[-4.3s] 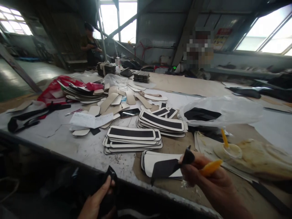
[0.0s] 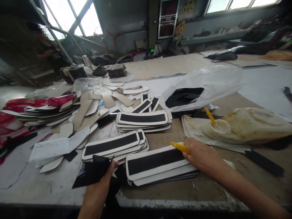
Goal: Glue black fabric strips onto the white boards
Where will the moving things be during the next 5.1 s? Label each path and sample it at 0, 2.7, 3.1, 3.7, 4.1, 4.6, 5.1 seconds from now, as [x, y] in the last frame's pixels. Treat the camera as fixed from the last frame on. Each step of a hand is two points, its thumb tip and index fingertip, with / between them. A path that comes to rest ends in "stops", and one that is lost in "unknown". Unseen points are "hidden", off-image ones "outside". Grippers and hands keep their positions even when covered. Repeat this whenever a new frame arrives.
yellow-handled glue brush: [182, 148] [230, 167] [236, 169] [223, 169] [211, 168] [193, 162] [201, 162]
bunch of black fabric strips: [98, 173] hidden [106, 189] [106, 188] [106, 196] [106, 191] [105, 187]
black fabric strip: [156, 161] [161, 173] [163, 177] [158, 179] [157, 179] [151, 173] [154, 173]
white rounded board: [157, 161] [164, 176] [165, 181] [159, 182] [157, 181] [152, 175] [155, 175]
right hand: [187, 153]/[185, 150] [206, 159]/[216, 169] [206, 163]/[213, 171] [198, 166]/[201, 170] [186, 166]/[194, 172] [180, 163]/[184, 164] [183, 162]/[182, 165]

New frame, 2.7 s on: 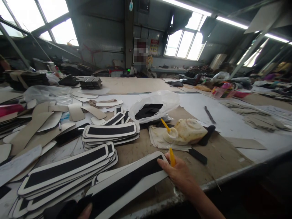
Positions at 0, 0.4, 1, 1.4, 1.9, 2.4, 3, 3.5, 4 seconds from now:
yellow-handled glue brush: [173, 162] [174, 162] [167, 164] [162, 166] [152, 165] [157, 163] [157, 163] [159, 161] [170, 162]
bunch of black fabric strips: hidden outside outside outside outside outside outside outside [76, 213]
black fabric strip: [125, 182] [125, 186] [121, 190] [121, 190] [116, 187] [119, 186] [122, 185] [116, 190] [130, 182]
white rounded board: [127, 184] [127, 188] [123, 191] [123, 190] [118, 188] [121, 187] [124, 185] [117, 191] [131, 182]
right hand: [159, 159]/[166, 166] [158, 162]/[164, 169] [152, 166]/[156, 170] [146, 169]/[153, 174] [143, 168]/[146, 169] [144, 167]/[145, 170] [140, 168]/[147, 172] [147, 164]/[149, 168] [157, 158]/[162, 168]

